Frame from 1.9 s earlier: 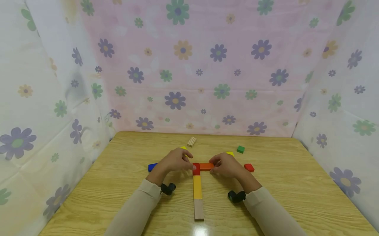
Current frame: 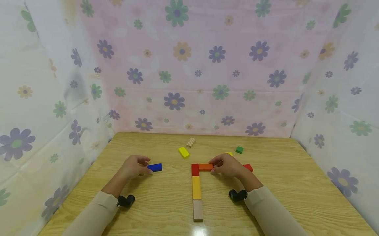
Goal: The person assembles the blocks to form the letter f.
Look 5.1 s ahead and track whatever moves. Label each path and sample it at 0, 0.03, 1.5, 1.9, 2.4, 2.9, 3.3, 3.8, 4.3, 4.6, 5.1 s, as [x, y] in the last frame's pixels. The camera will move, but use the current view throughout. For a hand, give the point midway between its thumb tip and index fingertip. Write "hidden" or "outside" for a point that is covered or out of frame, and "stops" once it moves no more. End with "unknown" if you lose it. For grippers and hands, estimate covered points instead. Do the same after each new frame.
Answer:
blue rectangular block: [155, 168] [155, 168] [164, 164] [170, 164] [176, 165] [182, 167] [184, 168] stops
left hand: [154, 167] [154, 167] [163, 165] [169, 165] [175, 166] [180, 169] [182, 169] stops

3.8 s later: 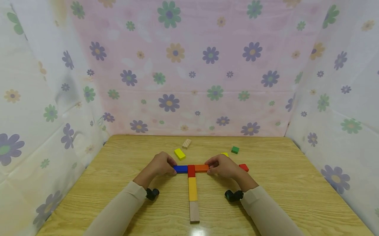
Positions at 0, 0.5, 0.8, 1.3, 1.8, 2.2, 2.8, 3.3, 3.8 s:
right hand: [210, 169] [209, 169] [209, 169] [210, 169] [209, 168] [208, 166] [199, 157] [187, 158] [190, 158]

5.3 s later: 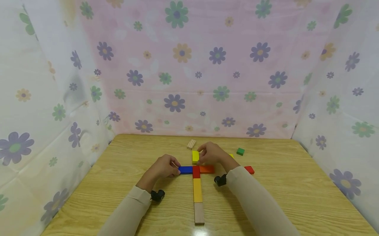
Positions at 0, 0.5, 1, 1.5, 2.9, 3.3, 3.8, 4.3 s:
right hand: [200, 158] [200, 159] [200, 161] [200, 161] [199, 160] [199, 160] [197, 150] [198, 149]

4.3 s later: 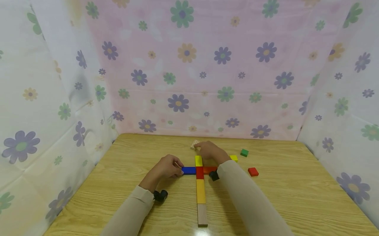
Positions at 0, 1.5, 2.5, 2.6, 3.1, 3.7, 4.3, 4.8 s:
striped natural wood block: [194, 145] [199, 149] stops
right hand: [201, 150] [204, 154] [206, 154] [206, 154] [207, 154] stops

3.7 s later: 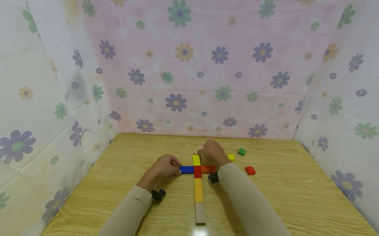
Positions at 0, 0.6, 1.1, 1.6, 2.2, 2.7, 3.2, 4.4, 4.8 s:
right hand: [205, 154] [205, 155] [207, 154] [209, 144] [221, 143] [233, 148] [235, 156] [236, 157] [232, 155]

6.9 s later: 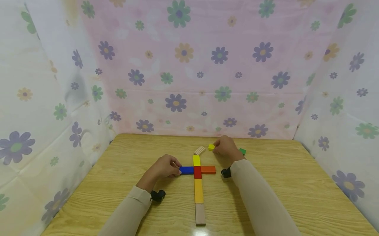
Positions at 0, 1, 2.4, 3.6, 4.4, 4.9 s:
right hand: [217, 148] [215, 148] [217, 145] [248, 149] stops

